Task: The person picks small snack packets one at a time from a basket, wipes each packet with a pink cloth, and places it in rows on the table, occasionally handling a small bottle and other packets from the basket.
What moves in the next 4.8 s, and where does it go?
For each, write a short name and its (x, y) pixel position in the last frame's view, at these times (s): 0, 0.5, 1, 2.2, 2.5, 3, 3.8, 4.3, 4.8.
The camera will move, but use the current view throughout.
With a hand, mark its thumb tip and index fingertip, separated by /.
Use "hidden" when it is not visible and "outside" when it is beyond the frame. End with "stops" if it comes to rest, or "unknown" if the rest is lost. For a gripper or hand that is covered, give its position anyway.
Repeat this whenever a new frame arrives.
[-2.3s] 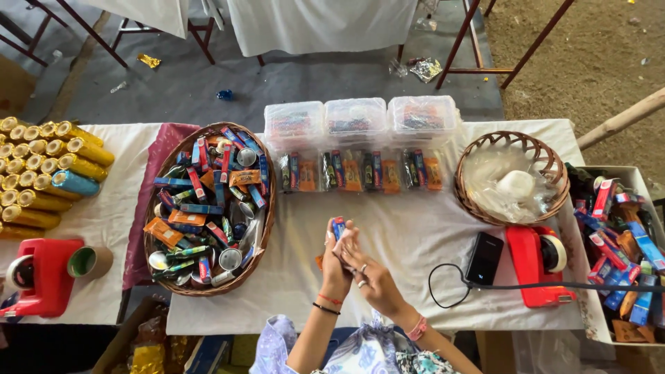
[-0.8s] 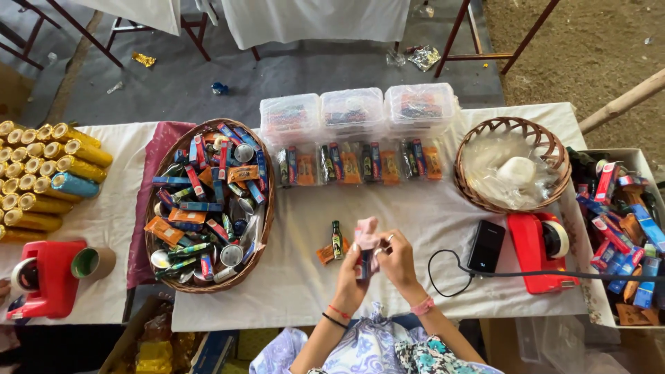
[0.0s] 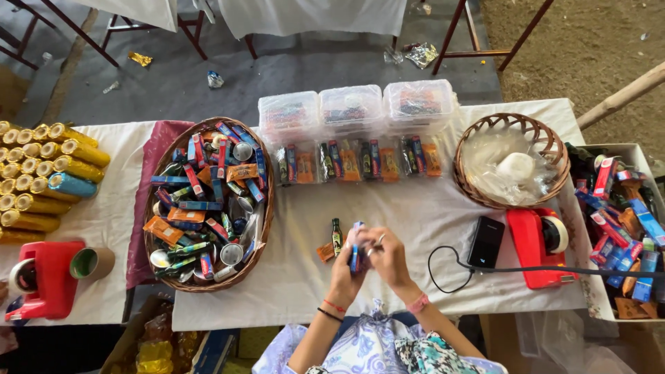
small blue and red box: (355, 259) (362, 262) (344, 243) (366, 268) (345, 235) (348, 237) (350, 234) (356, 252) (343, 247)
pink cloth: (359, 239) (363, 234) (364, 237) (372, 251) (362, 263) (357, 272) (362, 253) (362, 251) (361, 264)
left hand: (348, 244)/(357, 233) (349, 244)/(362, 235) (335, 236)/(348, 227) (362, 243)/(367, 224) (341, 232)/(357, 224) (343, 235)/(351, 227) (349, 239)/(363, 230) (345, 242)/(354, 228) (318, 232)/(339, 225)

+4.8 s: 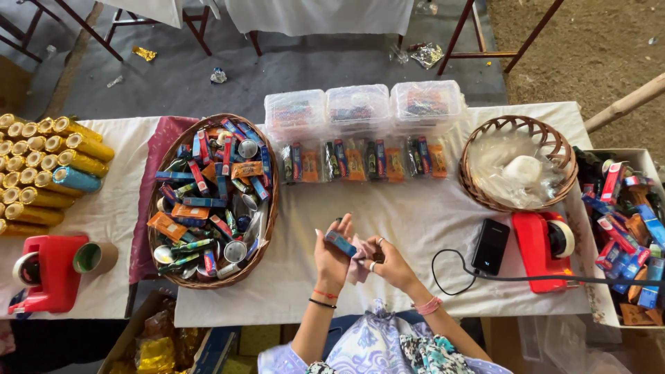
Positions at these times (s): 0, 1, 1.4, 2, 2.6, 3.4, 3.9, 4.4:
small blue and red box: (342, 244) (394, 243) stops
small dark green bottle: (349, 233) (366, 237) (378, 224) (370, 218) (368, 234) (343, 229) (355, 230) (390, 241)
pink cloth: (359, 262) (364, 219) (379, 214) (375, 228) (372, 237) (358, 246) (379, 225) (395, 228)
left hand: (317, 229)/(338, 223) (357, 247)/(359, 233) (374, 252)/(371, 234) (365, 236)/(365, 238) (353, 239)/(370, 252) (337, 228)/(354, 226) (360, 237)/(359, 240) (382, 253)/(387, 273)
right hand: (364, 259)/(362, 247) (369, 232)/(367, 210) (378, 220)/(376, 206) (380, 235)/(383, 216) (373, 232)/(363, 226) (357, 257)/(354, 244) (380, 236)/(379, 221) (405, 224)/(392, 218)

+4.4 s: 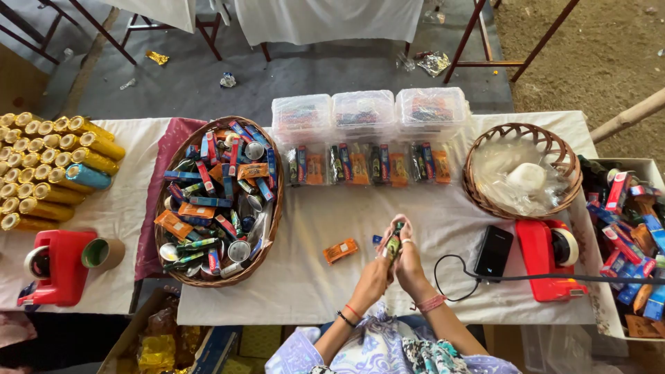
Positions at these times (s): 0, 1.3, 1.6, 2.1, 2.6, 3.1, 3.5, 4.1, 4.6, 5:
small dark green bottle: (393, 244) (377, 223) (386, 231) (397, 224) stops
orange packet: (341, 250) (341, 250) (343, 246) (345, 237) (348, 228) (373, 266) (370, 253) (345, 237) (372, 270) (363, 254)
pink cloth: (398, 231) (376, 252) (393, 239) (358, 241) (350, 254) (370, 249) (388, 235) (344, 255) (356, 245) (372, 229)
left hand: (384, 256)/(389, 276) (364, 248)/(376, 246) (348, 257)/(341, 236) (353, 241)/(369, 232) (326, 231)/(354, 226) (373, 258)/(359, 248) (365, 251)/(365, 235) (311, 239)/(350, 228) (367, 259)/(362, 244) (351, 247)/(360, 236)
right hand: (407, 228)/(395, 221) (383, 244)/(369, 237) (396, 244)/(393, 224) (363, 245)/(362, 224) (363, 266)/(344, 239) (375, 248)/(366, 236) (397, 227)/(395, 222) (361, 273)/(347, 243) (375, 241)/(363, 233) (379, 239)/(375, 228)

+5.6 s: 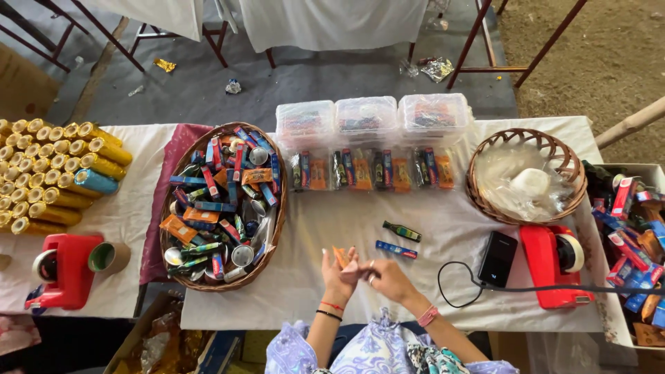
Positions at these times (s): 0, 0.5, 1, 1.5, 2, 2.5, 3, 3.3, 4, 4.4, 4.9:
small blue and red box: (396, 249) (380, 249) (369, 242) stops
small dark green bottle: (402, 231) (383, 237) (383, 231) (383, 231) (383, 231) (383, 231) (383, 231) (383, 231) (383, 231) (383, 231) (393, 232)
orange packet: (341, 258) (365, 258) (358, 254) stops
pink cloth: (356, 268) (397, 254) (410, 250) stops
clear plastic bag: hidden hidden hidden hidden hidden hidden (500, 173) (497, 172) (360, 247) (342, 272) (343, 257)
left hand: (324, 250)/(343, 249) (354, 256)/(346, 250) (327, 268)/(336, 263) (326, 271)/(337, 268) (326, 269)/(335, 266) (329, 276)/(336, 271) (329, 275)/(336, 272) (342, 278)/(347, 277) (348, 268)/(356, 256) (308, 259)/(313, 261) (322, 249)/(331, 245)
right hand: (371, 275)/(358, 264) (394, 253)/(404, 232) (417, 247)/(429, 233) (444, 240)/(447, 229) (486, 186)/(484, 181) (479, 184)/(479, 181) (488, 177)/(490, 176) (493, 182)/(497, 182) (363, 295)/(360, 282) (376, 271)/(377, 263) (385, 237)/(389, 223)

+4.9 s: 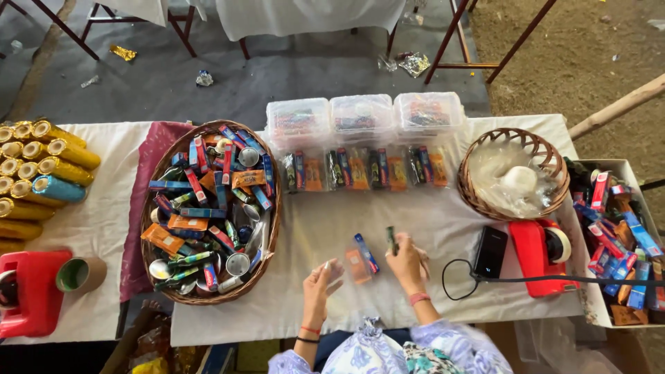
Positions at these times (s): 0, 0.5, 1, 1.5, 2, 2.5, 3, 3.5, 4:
small blue and red box: (367, 253) (367, 253) (367, 253) (367, 253) (367, 253) (389, 240) (404, 243) (396, 231) (371, 264)
small dark green bottle: (393, 242) (372, 250) (355, 271) (353, 300) (318, 273) (326, 275) (340, 276) (348, 280) (354, 285)
clear plastic bag: (348, 272) (352, 269) (357, 278) (364, 293) (334, 260) (337, 261) (348, 266) (353, 270) (361, 276)
left hand: (326, 265)/(335, 260) (346, 269)/(352, 263) (358, 278)/(364, 275) (350, 268)/(357, 262) (332, 270)/(329, 265) (330, 266)/(330, 257) (348, 272)/(350, 261) (358, 279)/(361, 268) (367, 287)/(364, 281)
right hand: (387, 249)/(392, 235) (374, 255)/(374, 234) (362, 256)/(368, 252) (365, 281)/(359, 275) (379, 243)/(380, 240) (388, 248)/(399, 227) (406, 241)/(417, 223) (413, 234)/(428, 221) (378, 251)/(381, 240)

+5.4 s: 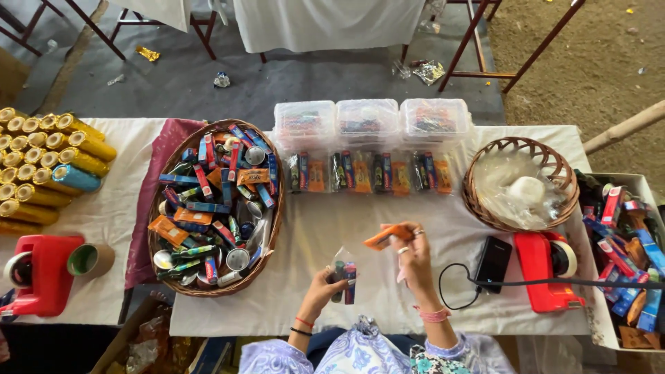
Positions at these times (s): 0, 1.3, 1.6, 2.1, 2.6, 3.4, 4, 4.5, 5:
small blue and red box: (350, 284) (352, 272) (344, 269) (346, 271) (361, 271) (366, 271) (363, 275) stops
small dark green bottle: (338, 282) (340, 275) (334, 273) (333, 272) (350, 272) (355, 271) (351, 275) stops
orange packet: (388, 237) (367, 279) (362, 278) (359, 279) (372, 276) (382, 274) (378, 280) stops
clear plastic bag: (345, 274) (353, 263) (352, 263) (350, 265) (359, 274) (369, 271) stops
left hand: (349, 281)/(349, 277) (327, 261)/(336, 259) (327, 265)/(334, 254) (333, 264)/(341, 259) (342, 269)/(349, 265) (345, 266)/(349, 262) (340, 262)/(345, 259) (338, 263)/(339, 260) (342, 266)/(341, 254)
right hand: (395, 235)/(398, 226) (374, 289)/(372, 268) (373, 288)/(377, 279) (361, 293)/(371, 288) (380, 272)/(377, 269) (392, 264)/(388, 260) (392, 262)/(394, 259) (391, 267)/(383, 259) (383, 274)/(381, 259)

